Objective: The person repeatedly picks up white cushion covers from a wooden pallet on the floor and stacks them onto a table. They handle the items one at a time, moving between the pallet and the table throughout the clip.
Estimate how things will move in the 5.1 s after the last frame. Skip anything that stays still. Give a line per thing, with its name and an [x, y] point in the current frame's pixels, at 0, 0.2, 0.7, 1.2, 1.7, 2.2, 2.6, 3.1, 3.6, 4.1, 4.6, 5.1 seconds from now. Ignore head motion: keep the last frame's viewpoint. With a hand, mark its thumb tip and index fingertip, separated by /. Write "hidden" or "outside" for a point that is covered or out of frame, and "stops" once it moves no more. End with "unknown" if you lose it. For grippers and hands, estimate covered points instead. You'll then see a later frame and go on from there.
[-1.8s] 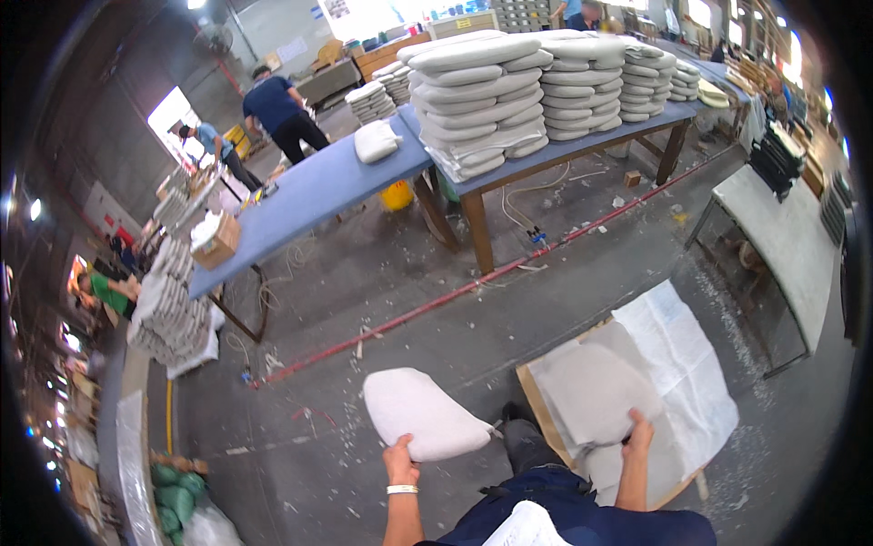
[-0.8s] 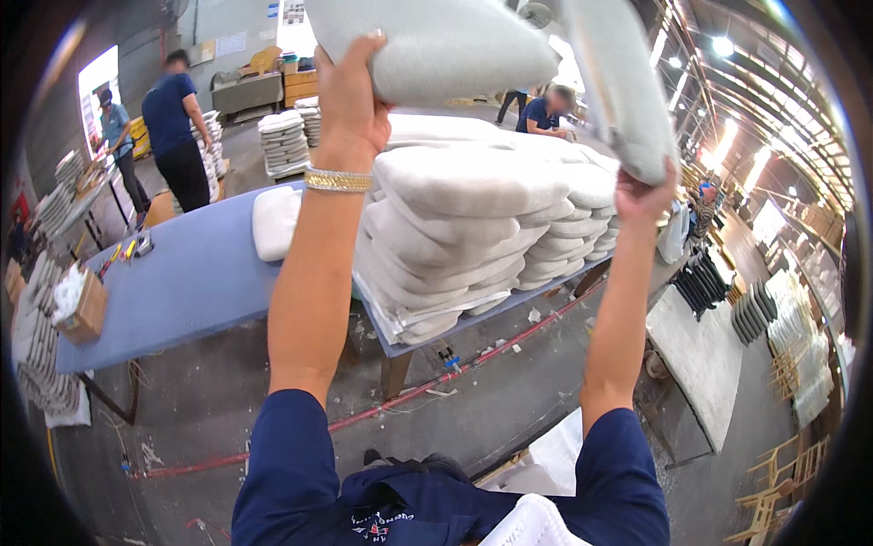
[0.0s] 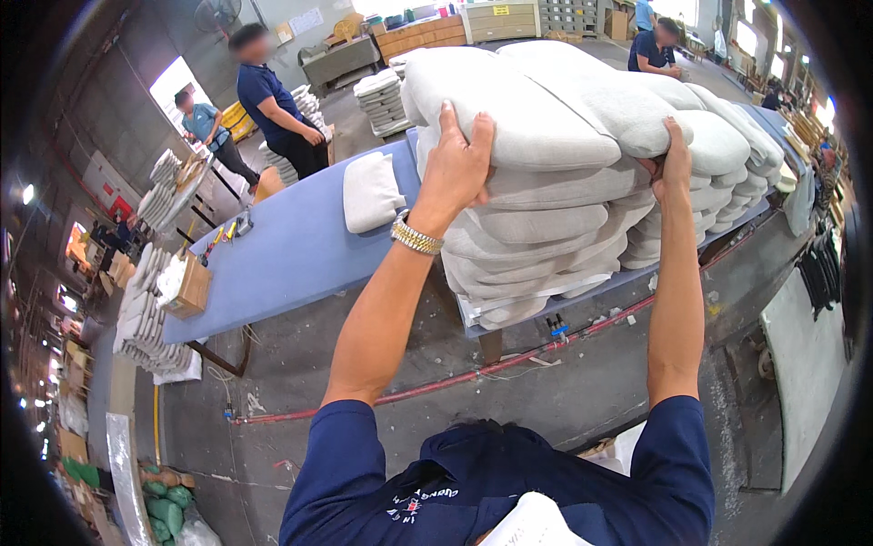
light grey cushion: [505, 109] [536, 107] [506, 110] stops
light grey cushion: [600, 93] [625, 101] [614, 104] stops
light grey cushion: [559, 518] [559, 518] [559, 518] [559, 518] [559, 518] [559, 518] [550, 527] [512, 529] [431, 442] [235, 284] [249, 34] [494, 49]
light grey cushion: [606, 503] [606, 503] [606, 503] [606, 503] [606, 503] [606, 503] [598, 511] outside outside [818, 379] [829, 156] [656, 27]
left hand: [491, 125]/[452, 125] [476, 158]/[469, 117] [394, 428]/[393, 431] [483, 415]/[486, 413] [473, 481]/[473, 472] [537, 486]/[530, 469] [546, 525]/[537, 520] [490, 536]/[478, 528] [398, 465]/[397, 463] [221, 363]/[225, 340] [226, 103]/[241, 85] [466, 43]/[475, 50]
right hand: [670, 118]/[661, 118] [682, 147]/[664, 144] outside outside outside [595, 541]/outside [594, 542]/[593, 538] outside outside outside/[739, 518] unknown

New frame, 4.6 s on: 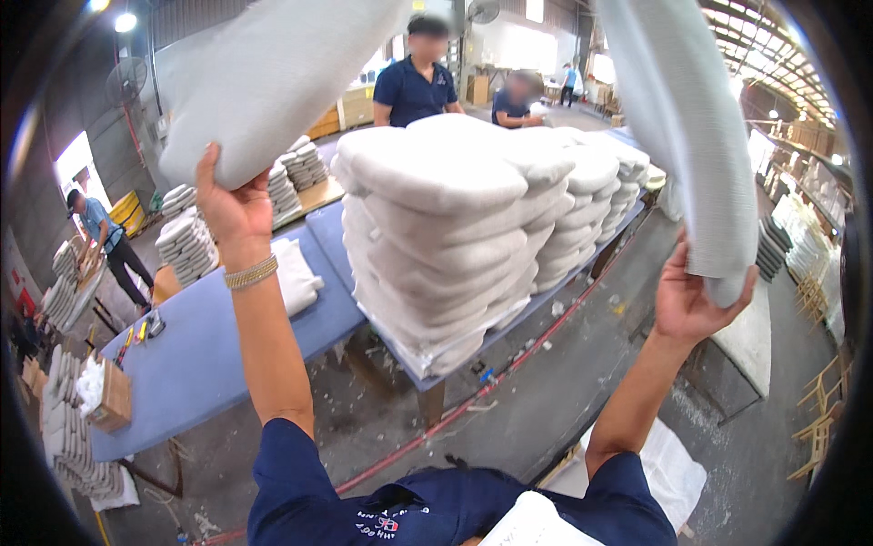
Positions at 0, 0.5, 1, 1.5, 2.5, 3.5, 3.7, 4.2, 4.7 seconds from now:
light grey cushion: [280, 75] [413, 125] [390, 125] [392, 124] hidden hidden hidden hidden hidden
light grey cushion: [682, 136] [566, 96] [486, 139] [525, 152] hidden hidden hidden hidden hidden
left hand: [214, 147]/[221, 136] [393, 121]/[394, 127] [374, 127]/[364, 133] [371, 119]/[360, 140] [463, 499]/[471, 483] outside outside outside outside
right hand: [753, 281]/[736, 225] [546, 115]/[538, 109] [376, 168]/[378, 148] [498, 187]/[482, 133] outside outside outside outside outside

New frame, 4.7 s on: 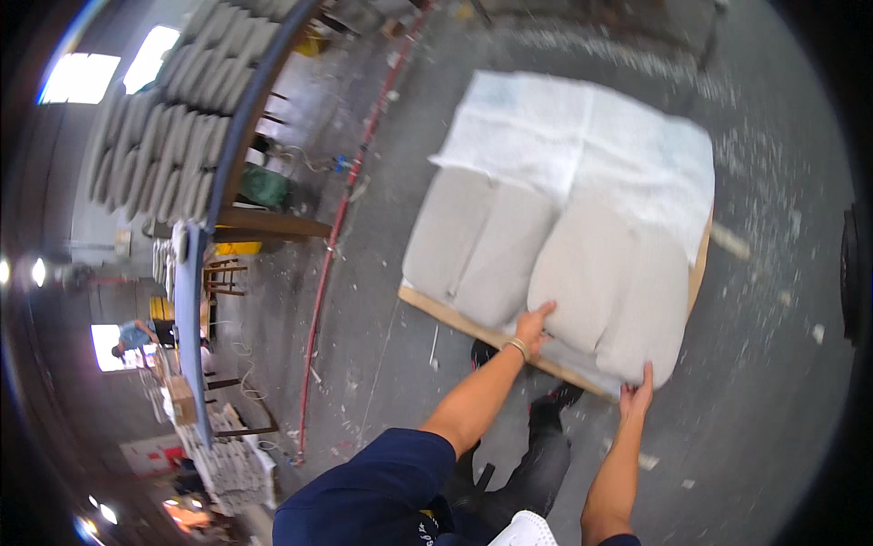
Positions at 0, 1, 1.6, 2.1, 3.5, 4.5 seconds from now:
light grey cushion: [580, 273] [225, 329] [44, 260] [60, 135] [171, 40] [159, 6]
light grey cushion: [648, 303] [318, 225] [85, 74] hidden outside outside
left hand: [556, 302]/[554, 308] [214, 368]/[227, 367] [60, 304]/[61, 290] [57, 164]/[57, 149] [164, 51]/[169, 58] [135, 22]/[145, 5]
right hand: [651, 364]/[642, 366] [324, 274]/[346, 262] unknown

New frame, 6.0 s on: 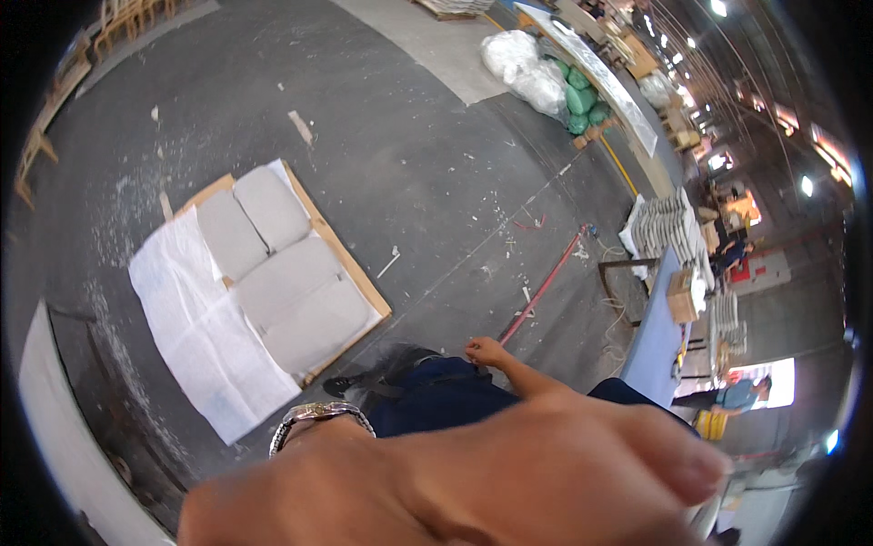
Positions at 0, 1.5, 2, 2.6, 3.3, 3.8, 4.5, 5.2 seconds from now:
light grey cushion: [316, 328] [313, 330] [306, 339] outside [758, 479] hidden hidden hidden
light grey cushion: [286, 280] [284, 276] [276, 278] [255, 450] hidden hidden hidden hidden
right hand: [465, 349]/[465, 350] [321, 248]/[327, 247] [292, 244]/[293, 246] [283, 338]/[269, 360] unknown

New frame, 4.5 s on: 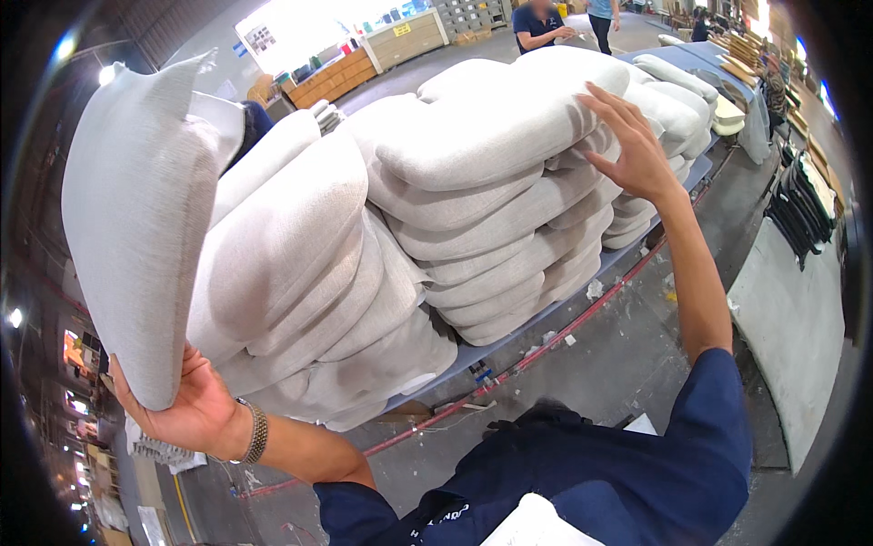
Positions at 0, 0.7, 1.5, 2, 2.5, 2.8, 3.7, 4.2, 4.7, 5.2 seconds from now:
light grey cushion: [136, 232] [108, 395] [245, 239] [488, 120] [550, 3] [503, 130] [501, 116] [487, 116] [473, 128] [473, 128]
light grey cushion: [505, 120] [437, 22] hidden hidden [428, 83] stops
left hand: [119, 391]/[118, 346] outside [289, 412]/[224, 298] [488, 167]/[411, 116] [662, 58]/[557, 35] [669, 190]/[664, 172] [347, 104]/[347, 124] [403, 145]/[365, 151] [507, 307]/[479, 297] [539, 521]/[548, 520]
right hand: [595, 150]/[582, 102] [446, 15]/outside [435, 107]/[396, 83] [455, 74]/[429, 46] [706, 45]/[666, 4] [635, 62]/[620, 52] [619, 59]/[606, 56] [584, 50]/[568, 43] [522, 145]/[499, 130] [442, 497]/[437, 497]

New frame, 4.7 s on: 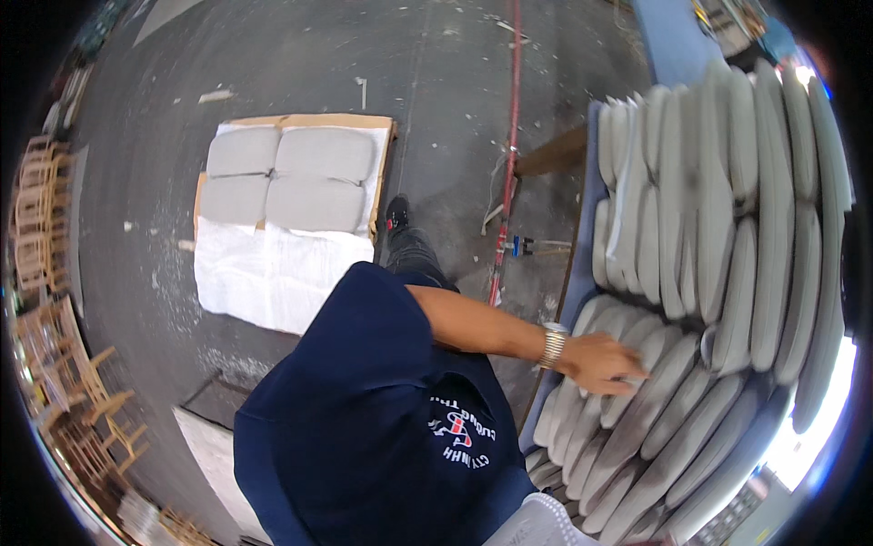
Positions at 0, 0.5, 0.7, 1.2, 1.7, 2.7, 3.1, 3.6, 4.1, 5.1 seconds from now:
light grey cushion: [315, 205] [315, 205] [315, 205] [315, 205] [308, 207] [398, 90] outside hidden [763, 499] hidden
light grey cushion: [325, 154] [325, 154] [325, 154] [325, 154] [318, 151] outside hidden hidden outside hidden
left hand: [623, 393]/[643, 373] [349, 207]/[342, 214] [346, 221]/[350, 229] [356, 228]/[372, 234] [328, 222]/[338, 218] [349, 121]/[351, 125] outside unknown
right hand: [683, 502]/[702, 496] [483, 162]/[481, 153] [429, 131]/[428, 132] [379, 151]/[387, 151] [346, 141]/[353, 145] [597, 34]/[578, 20] unknown

